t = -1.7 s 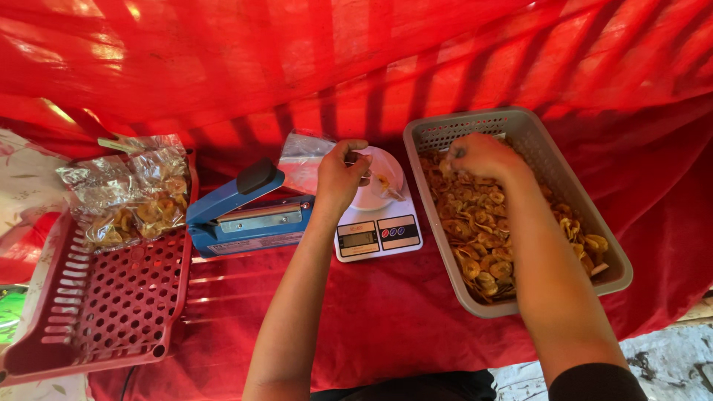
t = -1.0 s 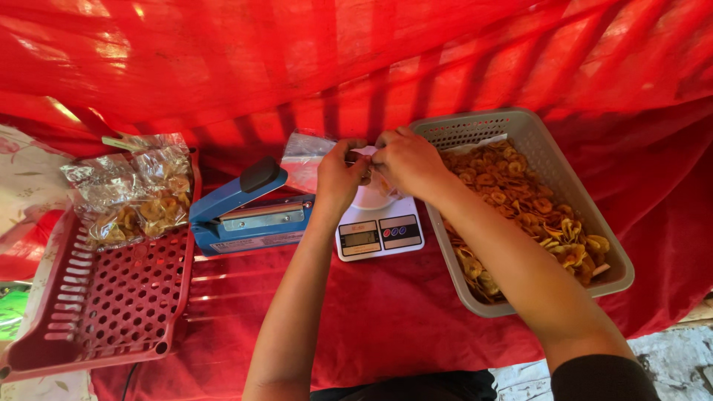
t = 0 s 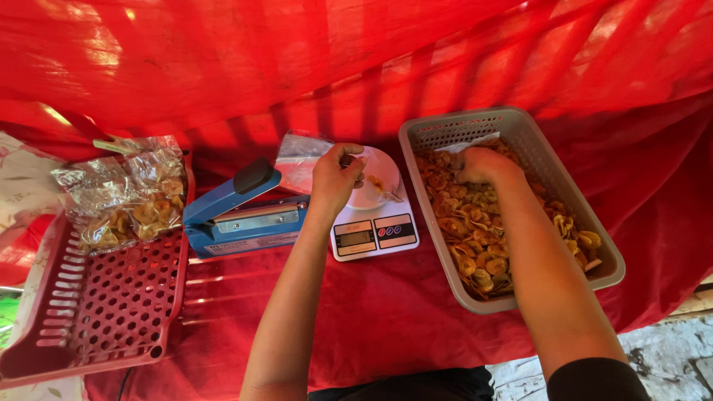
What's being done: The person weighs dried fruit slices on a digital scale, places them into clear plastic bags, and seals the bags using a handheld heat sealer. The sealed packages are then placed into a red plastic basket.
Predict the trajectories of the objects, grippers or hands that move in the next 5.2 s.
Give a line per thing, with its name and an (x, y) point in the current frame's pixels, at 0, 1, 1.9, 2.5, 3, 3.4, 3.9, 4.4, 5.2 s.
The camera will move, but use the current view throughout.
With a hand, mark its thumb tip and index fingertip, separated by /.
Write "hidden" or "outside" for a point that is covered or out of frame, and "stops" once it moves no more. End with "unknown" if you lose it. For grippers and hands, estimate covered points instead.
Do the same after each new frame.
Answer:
dried fruit slice: hidden hidden hidden (439, 177) (372, 157) (377, 177) hidden hidden hidden
right hand: (461, 179)/(458, 168) (393, 156)/(390, 140) (434, 140)/(440, 136) (440, 186)/(444, 173) (376, 162)/(377, 156) (384, 166)/(377, 157) (458, 197)/(447, 185) (381, 184)/(379, 163) (464, 182)/(469, 177)

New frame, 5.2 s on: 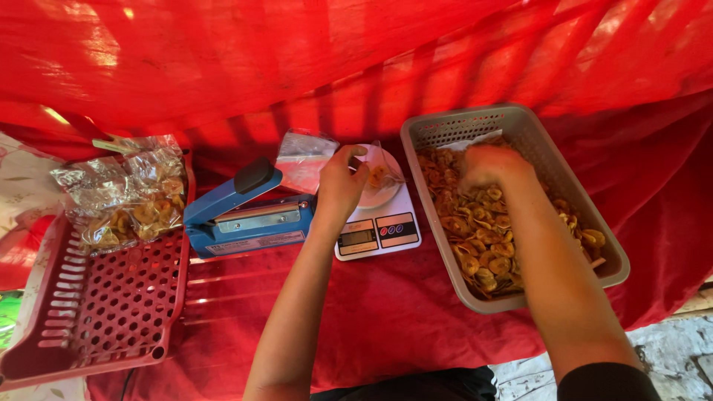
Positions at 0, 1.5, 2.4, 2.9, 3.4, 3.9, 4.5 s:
clear plastic bag: (379, 172) (381, 173) (383, 176) (383, 176) (379, 180) (372, 177) (369, 158)
bunch of dried fruit slices: hidden hidden (454, 177) (457, 165) (374, 153) (371, 173) hidden
left hand: (365, 164)/(362, 151) (369, 163)/(366, 152) (369, 163)/(367, 154) (369, 163)/(367, 153) (365, 160)/(364, 148) (361, 159)/(359, 148) (350, 152)/(345, 142)
right hand: (468, 183)/(472, 179) (468, 167)/(472, 154) (456, 180)/(454, 180) (461, 174)/(454, 160) (380, 155)/(372, 144) (370, 168)/(371, 150) (387, 149)/(387, 144)

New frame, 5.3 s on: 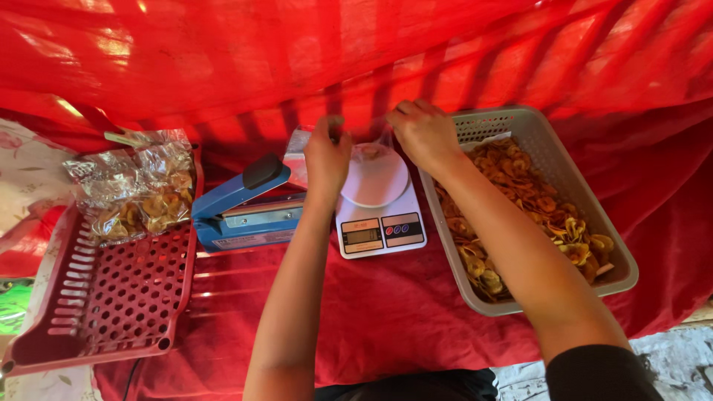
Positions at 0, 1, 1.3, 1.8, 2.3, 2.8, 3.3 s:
clear plastic bag: (369, 143) (368, 164) (368, 165) (369, 168) (364, 173) (371, 170) (373, 172)
dried fruit slice: hidden hidden hidden (416, 160) (360, 165) hidden hidden
left hand: (345, 135)/(339, 121) (356, 179)/(350, 165) (359, 181)/(350, 164) (357, 176)/(352, 172) (357, 174)/(353, 168) stops
right hand: (397, 129)/(393, 125) (468, 171)/(467, 164) (469, 168)/(469, 166) (427, 164)/(425, 158) (367, 171)/(361, 164) (490, 178)/(493, 162) (465, 170)/(473, 163)

